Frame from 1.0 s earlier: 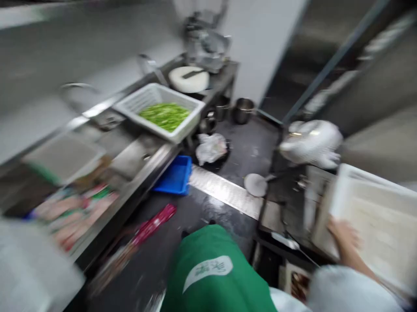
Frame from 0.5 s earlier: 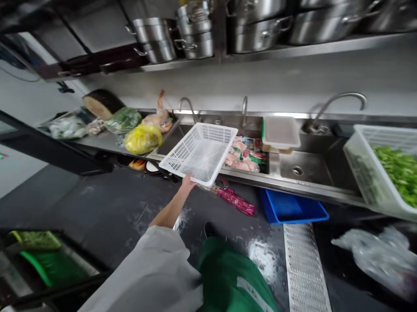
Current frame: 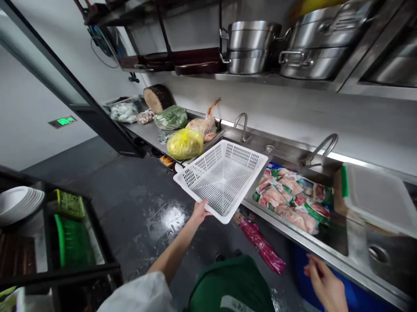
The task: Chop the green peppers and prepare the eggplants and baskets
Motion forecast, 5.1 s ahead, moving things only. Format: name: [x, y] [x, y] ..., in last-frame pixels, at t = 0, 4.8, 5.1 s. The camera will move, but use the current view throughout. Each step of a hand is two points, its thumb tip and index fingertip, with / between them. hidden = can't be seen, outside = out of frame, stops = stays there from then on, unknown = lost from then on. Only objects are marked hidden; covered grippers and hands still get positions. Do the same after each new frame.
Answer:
white perforated plastic basket: [222, 179] [225, 144] [226, 147]
left hand: [211, 201]/[206, 200] [211, 152]/[213, 147] [215, 155]/[214, 148]
right hand: [307, 266]/[304, 260] [247, 172]/[248, 176] [239, 176]/[245, 180]

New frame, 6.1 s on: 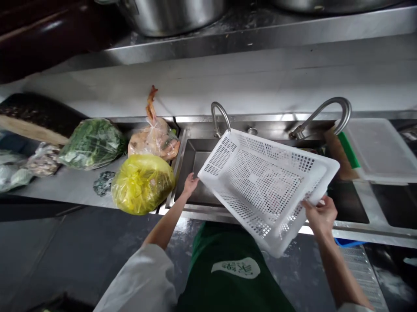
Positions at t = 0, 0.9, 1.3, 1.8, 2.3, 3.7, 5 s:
white perforated plastic basket: [262, 185] [231, 177] [229, 177] [227, 162] [229, 158] [191, 167] [220, 158]
left hand: [201, 176]/[196, 173] [189, 173]/[188, 169] [183, 176]/[182, 174] [181, 174]/[179, 172] [184, 171]/[182, 169] [146, 180]/[143, 180] [200, 169]/[205, 174]
right hand: [300, 201]/[311, 197] [251, 159]/[260, 157] [209, 163]/[208, 157] [239, 148]/[247, 144] [203, 184]/[194, 184] [244, 176]/[245, 179] [247, 172]/[242, 176]

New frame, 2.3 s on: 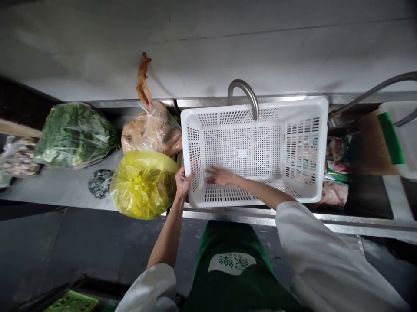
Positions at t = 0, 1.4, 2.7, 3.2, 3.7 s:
white perforated plastic basket: [248, 153] [205, 167] [240, 156] [238, 144] [220, 165]
left hand: [197, 173]/[193, 170] [156, 196]/[151, 194] [217, 171]/[224, 177] [211, 158]/[215, 161] [193, 185]/[195, 176]
right hand: [215, 182]/[205, 182] [262, 172]/[262, 175] [270, 171]/[263, 175] [275, 181]/[273, 181] [247, 188]/[249, 190]

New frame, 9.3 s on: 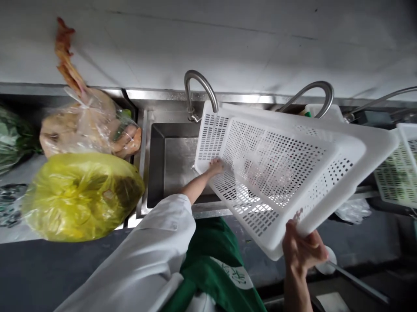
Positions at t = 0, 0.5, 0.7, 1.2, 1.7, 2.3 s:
white perforated plastic basket: [277, 173] [266, 168] [272, 160] [264, 160] [253, 167] [264, 158]

